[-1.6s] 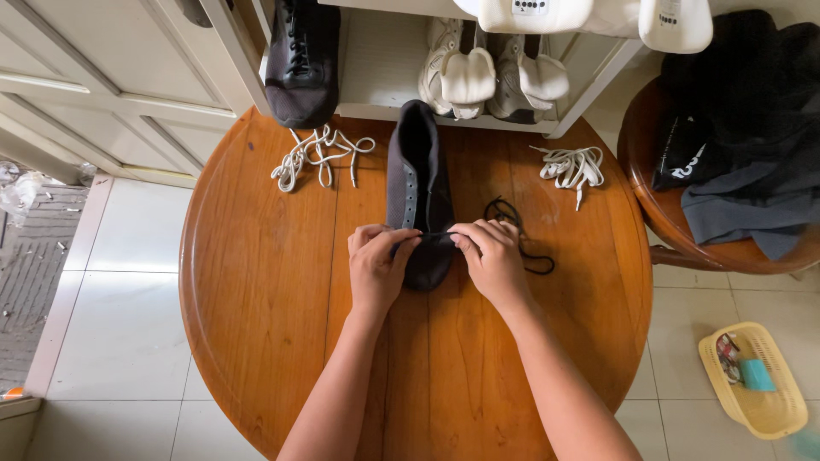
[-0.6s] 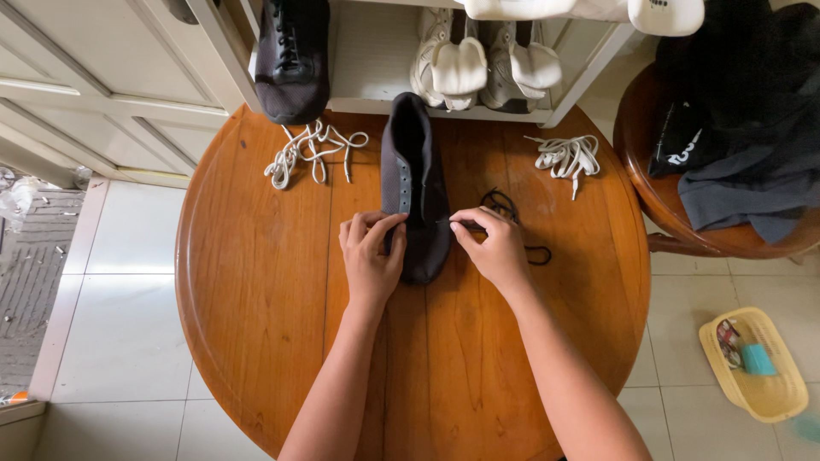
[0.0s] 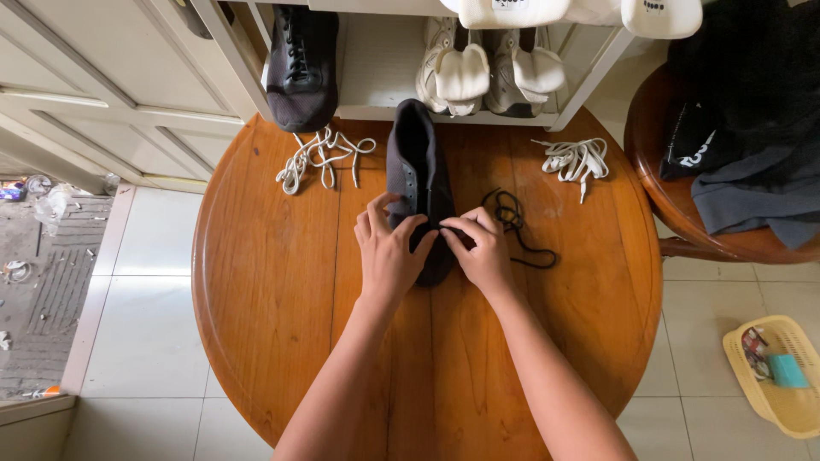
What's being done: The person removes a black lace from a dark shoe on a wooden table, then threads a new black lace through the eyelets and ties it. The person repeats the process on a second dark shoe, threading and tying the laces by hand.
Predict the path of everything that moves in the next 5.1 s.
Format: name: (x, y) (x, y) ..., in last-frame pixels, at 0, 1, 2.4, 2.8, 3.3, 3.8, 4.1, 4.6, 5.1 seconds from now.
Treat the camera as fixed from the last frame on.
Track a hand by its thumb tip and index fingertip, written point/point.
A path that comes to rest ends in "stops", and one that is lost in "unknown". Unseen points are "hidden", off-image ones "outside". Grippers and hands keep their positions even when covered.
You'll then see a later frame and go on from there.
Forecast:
dark gray shoe: (420, 190) (395, 182) (381, 149) (381, 151) stops
black shoelace: (514, 229) (499, 223) stops
left hand: (432, 235)/(422, 218) (412, 229)/(406, 218) (405, 239)/(395, 192) (405, 239)/(395, 193) (404, 240)/(396, 195) (373, 214)/(369, 182) (373, 212)/(377, 184) (375, 212)/(378, 183) (376, 214)/(387, 188)
right hand: (443, 231)/(446, 222) (436, 218)/(438, 209) (416, 198)/(419, 190) (411, 197)/(415, 190) (409, 201)/(417, 198) (404, 201)/(412, 194) (400, 197)/(412, 193) (404, 198)/(414, 194) (410, 197)/(417, 192)

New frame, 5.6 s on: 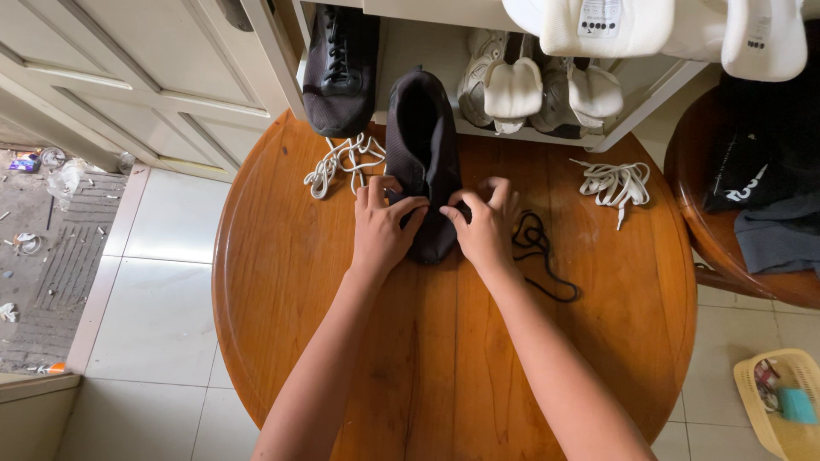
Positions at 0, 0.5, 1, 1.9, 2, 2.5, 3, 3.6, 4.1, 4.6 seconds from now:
left hand: (423, 211)/(425, 202) (431, 210)/(428, 198) (431, 218)/(428, 207) (431, 215)/(434, 198) (433, 210)/(437, 200) (439, 205)/(437, 204) (431, 211)/(432, 204) (371, 203)/(368, 196) (438, 212)/(440, 185) (396, 209)/(392, 209)
right hand: (443, 210)/(457, 204) (445, 210)/(455, 202) (436, 200)/(459, 196) (457, 191)/(466, 193) (458, 193)/(465, 196) (457, 194)/(462, 193) (458, 197)/(465, 188) (456, 199)/(462, 194) (453, 200)/(461, 191) (457, 198)/(464, 187)

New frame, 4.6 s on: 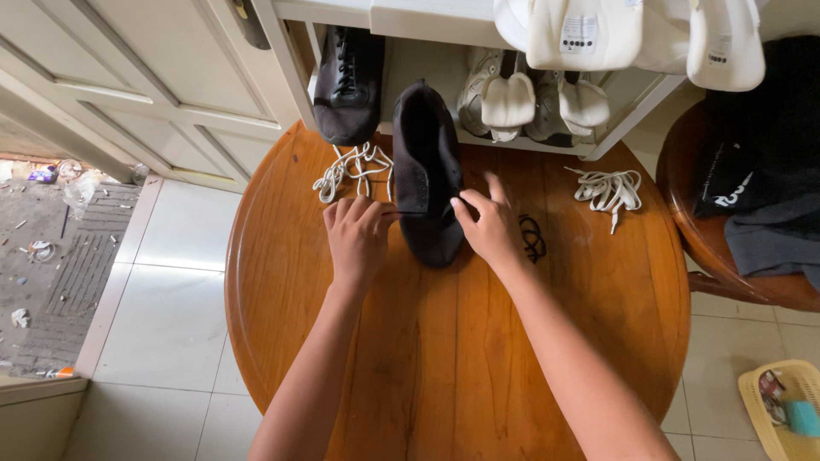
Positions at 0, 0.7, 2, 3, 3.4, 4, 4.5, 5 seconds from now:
left hand: (397, 211)/(393, 210) (401, 224)/(389, 203) (366, 233)/(368, 228) (419, 228)/(417, 222) (423, 214)/(418, 197) (413, 208)/(403, 200) (399, 208)/(392, 201) (399, 211)/(394, 204)
right hand: (455, 202)/(462, 192) (458, 221)/(461, 204) (436, 217)/(439, 212) (436, 223)/(438, 220) (456, 217)/(455, 213) (452, 226)/(451, 223) (432, 224)/(430, 218) (421, 220)/(418, 216)

